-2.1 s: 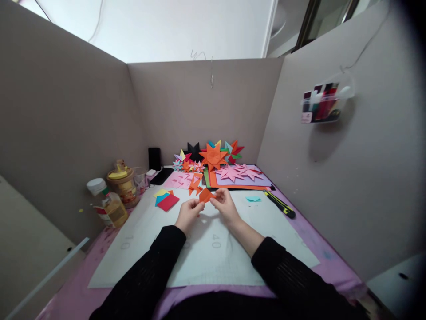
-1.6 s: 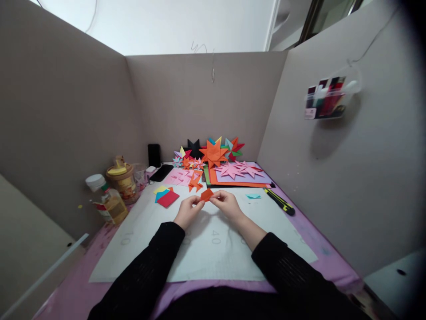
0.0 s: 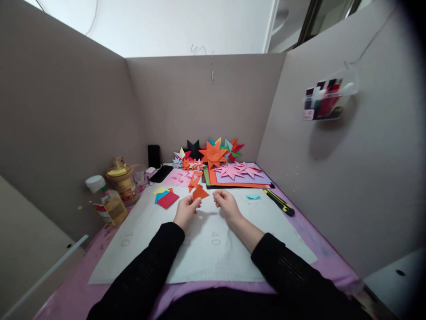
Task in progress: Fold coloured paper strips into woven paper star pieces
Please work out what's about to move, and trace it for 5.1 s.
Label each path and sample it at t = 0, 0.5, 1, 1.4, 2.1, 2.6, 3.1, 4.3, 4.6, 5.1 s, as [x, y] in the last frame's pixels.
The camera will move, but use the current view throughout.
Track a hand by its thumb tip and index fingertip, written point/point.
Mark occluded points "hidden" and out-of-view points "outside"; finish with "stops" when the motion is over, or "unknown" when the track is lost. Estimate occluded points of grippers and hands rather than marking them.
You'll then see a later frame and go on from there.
small orange folded paper piece: [200, 193] [208, 193] [220, 185] [204, 200] [207, 211] [200, 204] [202, 200] [200, 197] stops
left hand: [201, 198]/[201, 203] [204, 201]/[204, 204] [202, 201]/[201, 203] [204, 202]/[199, 199] [207, 208]/[204, 203] [202, 201]/[199, 193] [202, 208]/[205, 204] [199, 201]/[198, 203] [198, 200]/[197, 202] [203, 201]/[201, 202]
right hand: [214, 193]/[214, 197] [211, 195]/[212, 201] [217, 190]/[218, 195] [206, 204]/[208, 201] [210, 202]/[211, 196] [208, 206]/[206, 205] [210, 205]/[206, 203] [207, 204]/[207, 201] [206, 206]/[206, 206] [207, 202]/[208, 203]

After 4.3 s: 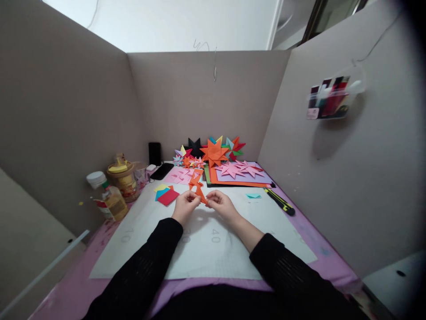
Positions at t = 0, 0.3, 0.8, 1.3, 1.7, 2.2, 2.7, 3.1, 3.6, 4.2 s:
left hand: [200, 198]/[198, 200] [199, 197]/[197, 199] [204, 199]/[202, 200] [205, 203]/[207, 198] [206, 205]/[207, 204] [204, 200]/[203, 200] stops
right hand: [207, 202]/[207, 199] [206, 203]/[206, 204] [207, 200]/[208, 201] [210, 196]/[212, 201] [208, 199]/[211, 204] [207, 201]/[209, 203] [207, 202]/[208, 204] stops

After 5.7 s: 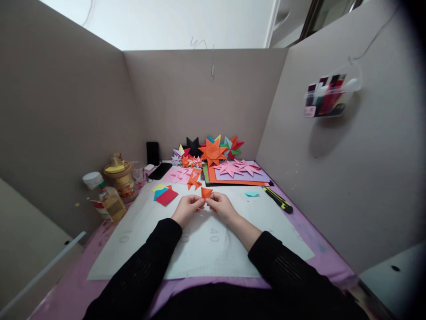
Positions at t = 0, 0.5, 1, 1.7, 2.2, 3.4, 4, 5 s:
small orange folded paper piece: [206, 194] [206, 194] [206, 194] [207, 194] [207, 195] [214, 191] [205, 204] [208, 205]
right hand: [206, 200]/[210, 204] [207, 200]/[211, 204] [207, 200]/[211, 203] [208, 200]/[211, 203] [207, 201]/[211, 204] [212, 192]/[215, 199] [206, 202]/[206, 193] [207, 198]/[205, 196]

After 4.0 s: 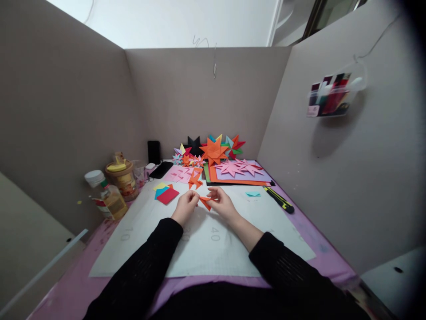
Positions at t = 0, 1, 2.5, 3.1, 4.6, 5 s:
right hand: [207, 201]/[207, 192] [208, 197]/[206, 195] [207, 199]/[205, 203] stops

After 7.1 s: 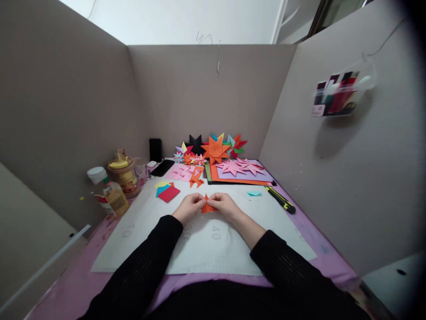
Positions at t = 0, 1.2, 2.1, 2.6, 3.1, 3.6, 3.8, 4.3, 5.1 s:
small orange folded paper piece: [207, 206] [207, 209] [199, 198] [211, 193] [213, 191] [205, 194] [201, 195] [199, 194] [206, 196]
left hand: [207, 200]/[205, 205] [206, 199]/[205, 203] [197, 189]/[195, 194] [205, 195]/[204, 199] [209, 199]/[207, 204] [207, 198]/[203, 190] [206, 198]/[202, 191] [201, 195]/[199, 195] [202, 197]/[201, 196]
right hand: [208, 201]/[209, 205] [208, 204]/[209, 207] [210, 201]/[211, 203] [210, 195]/[211, 198] [209, 195]/[211, 198] [207, 201]/[209, 200] [206, 201]/[209, 203] [211, 197]/[211, 195] [211, 199]/[212, 198]

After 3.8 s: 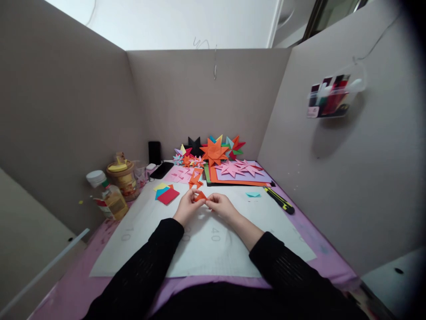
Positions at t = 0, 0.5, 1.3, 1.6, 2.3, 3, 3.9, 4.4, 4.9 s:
small orange folded paper piece: [200, 196] [198, 196] [205, 198] [201, 195] [202, 198] [199, 197] [213, 195] [211, 198] [212, 202]
left hand: [205, 200]/[201, 193] [200, 197]/[199, 197] [201, 199]/[200, 198] [203, 197]/[199, 195] [206, 200]/[203, 199] [203, 197]/[198, 195] [205, 201]/[203, 199] [204, 197]/[204, 197] [207, 202]/[205, 202]
right hand: [206, 202]/[208, 205] [210, 199]/[210, 197] [210, 201]/[211, 200] [209, 200]/[210, 199] [208, 200]/[209, 200] [208, 200]/[213, 196] [207, 200]/[208, 197] [210, 198]/[211, 198] [213, 199]/[210, 200]

